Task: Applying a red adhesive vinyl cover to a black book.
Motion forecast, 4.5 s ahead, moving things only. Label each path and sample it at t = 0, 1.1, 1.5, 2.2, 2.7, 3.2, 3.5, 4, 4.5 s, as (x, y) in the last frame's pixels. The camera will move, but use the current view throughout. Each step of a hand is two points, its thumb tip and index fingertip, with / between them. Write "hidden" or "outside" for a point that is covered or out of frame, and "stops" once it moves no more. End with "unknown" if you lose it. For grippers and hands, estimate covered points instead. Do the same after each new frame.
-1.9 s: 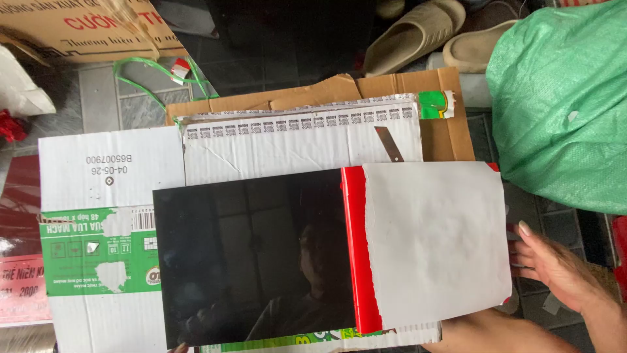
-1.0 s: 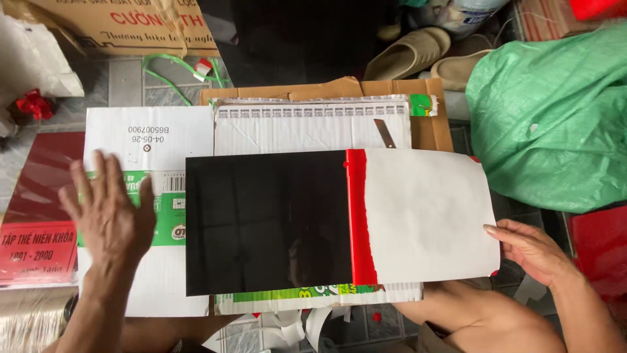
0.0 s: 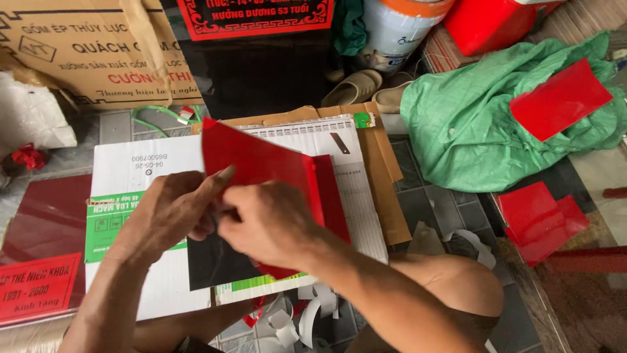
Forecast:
red adhesive vinyl sheet with white backing: (274, 191) (261, 225) (257, 221) (259, 226) (260, 223) (261, 218) (258, 218) (257, 219) (276, 198)
left hand: (227, 169)/(219, 206) (180, 211)/(174, 216) (180, 207)/(176, 211) (182, 213)/(184, 218) (183, 212)/(185, 217) (187, 204)/(192, 212) (184, 204)/(185, 208) (184, 207)/(184, 211) (255, 247)/(262, 242)
right hand: (225, 215)/(232, 217) (304, 211)/(310, 162) (313, 256)/(308, 201) (305, 231)/(308, 182) (289, 200)/(299, 157) (312, 312)/(313, 250) (306, 269)/(314, 218) (293, 232)/(311, 188) (319, 213)/(316, 186)

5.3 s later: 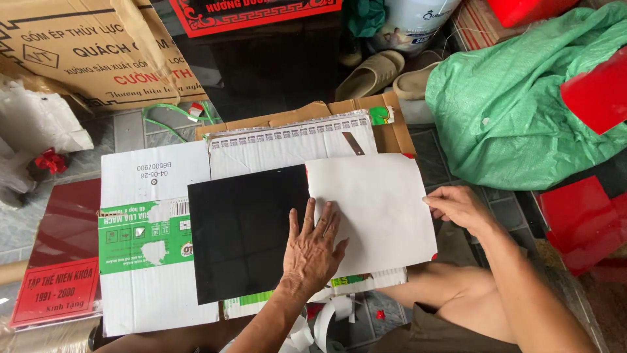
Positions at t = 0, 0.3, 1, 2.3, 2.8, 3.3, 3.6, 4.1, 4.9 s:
torn white backing paper strip: hidden hidden hidden (321, 176) (319, 194) (321, 208) (323, 217) (327, 239) (334, 265)
left hand: (345, 242)/(334, 213) (350, 241)/(336, 210) (306, 160)/(304, 162) (312, 183)/(314, 180) (319, 209)/(318, 208) (323, 233)/(324, 229) (328, 249)/(328, 244) (331, 286)/(331, 279) (342, 332)/(342, 314)
right hand: (427, 199)/(429, 200) (354, 175)/(357, 176) (329, 159)/(332, 166) (326, 157)/(331, 166) stops

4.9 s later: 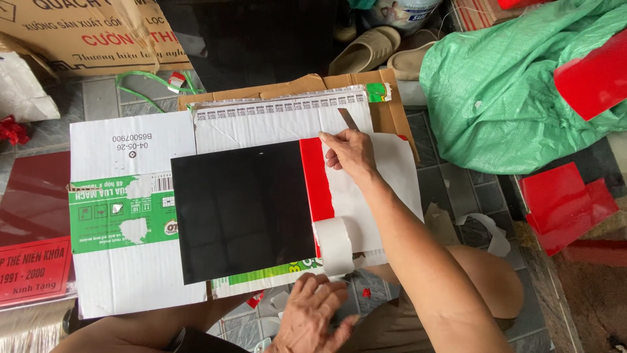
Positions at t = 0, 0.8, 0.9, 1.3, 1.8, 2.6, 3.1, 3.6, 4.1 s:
torn white backing paper strip: (333, 245) (346, 256) (346, 261) (348, 288) (303, 306) stops
left hand: (342, 311)/(342, 294) (329, 260)/(334, 244) (331, 269)/(336, 253) (331, 299)/(336, 283) (287, 324)/(296, 293) (202, 240)/(186, 236) stops
right hand: (323, 137)/(329, 147) (351, 229)/(343, 205) (350, 229)/(343, 205) (349, 229)/(342, 205) (357, 225)/(363, 193) (406, 209)/(430, 204) (399, 214)/(423, 207) (403, 202)/(415, 189) (403, 191)/(409, 181)

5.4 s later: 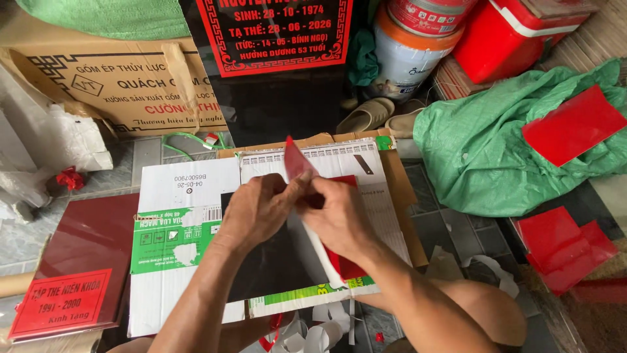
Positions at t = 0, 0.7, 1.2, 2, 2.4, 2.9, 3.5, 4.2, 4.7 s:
red adhesive vinyl sheet with white backing: (323, 216) (289, 233) (288, 230) (291, 229) (287, 230) (288, 227) (289, 228) (287, 232) (311, 211)
left hand: (306, 173)/(288, 198) (219, 208)/(219, 224) (217, 210)/(221, 223) (219, 212)/(223, 225) (216, 213)/(219, 227) (217, 210)/(219, 225) (217, 216)/(219, 230) (227, 228)/(226, 239) (293, 244)/(289, 260)
right hand: (297, 202)/(298, 197) (324, 210)/(334, 180) (314, 227)/(316, 178) (327, 280)/(314, 228) (299, 226)/(303, 178) (317, 321)/(309, 263) (309, 263)/(325, 218) (311, 212)/(333, 180) (341, 226)/(341, 205)

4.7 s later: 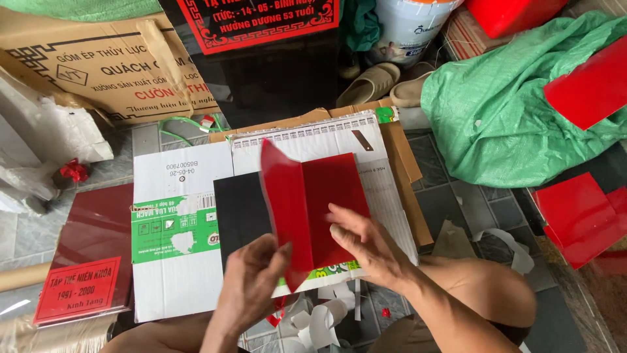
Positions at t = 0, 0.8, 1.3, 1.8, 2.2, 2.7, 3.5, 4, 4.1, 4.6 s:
red adhesive vinyl sheet with white backing: (304, 211) (354, 215) (350, 210) (351, 209) (354, 208) (353, 207) stops
torn white backing paper strip: hidden hidden hidden hidden hidden (322, 163) (318, 183) (318, 203) (317, 206) (320, 231)
left hand: (286, 248)/(283, 265) (349, 238)/(340, 214) (310, 183)/(304, 167) (305, 157)/(301, 155) (312, 168)/(310, 166) (312, 166)/(313, 166) (308, 198)/(312, 191) (310, 230)/(314, 220) (311, 236)/(314, 227) (316, 276)/(321, 263)
right hand: (335, 230)/(338, 202) (390, 192)/(400, 190) (326, 160)/(332, 169) stops

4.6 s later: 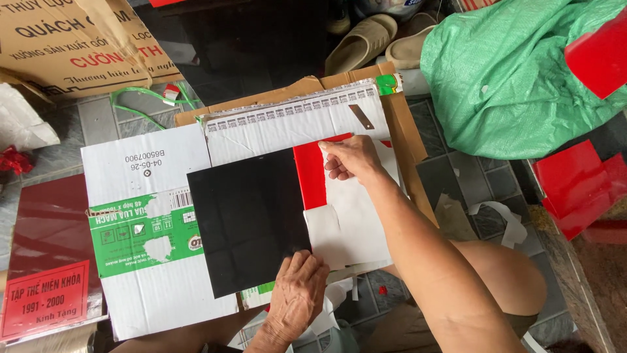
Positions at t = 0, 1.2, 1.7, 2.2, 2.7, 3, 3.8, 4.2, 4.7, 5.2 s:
red adhesive vinyl sheet with white backing: (351, 201) (357, 208) (353, 202) (352, 204) (351, 203) (351, 203) (361, 208) (362, 209) (282, 232) (278, 218)
torn white backing paper strip: (323, 232) (333, 249) (338, 257) (340, 286) (342, 318) (323, 318) hidden hidden hidden hidden
left hand: (321, 281)/(325, 266) (308, 245)/(310, 217) (318, 260)/(325, 242) (323, 304)/(330, 284) (323, 337)/(329, 320) (304, 344)/(305, 312) (368, 282)/(366, 245) (386, 270)/(348, 252) (248, 247)/(235, 254) (203, 243)/(208, 252)
right hand: (321, 144)/(330, 158) (350, 213)/(357, 184) (349, 213)/(354, 181) (348, 213)/(354, 181) (346, 213)/(352, 181) (348, 211)/(354, 179) (383, 196)/(406, 183) (392, 176)/(397, 178) (213, 211)/(228, 213) (297, 185)/(298, 143)

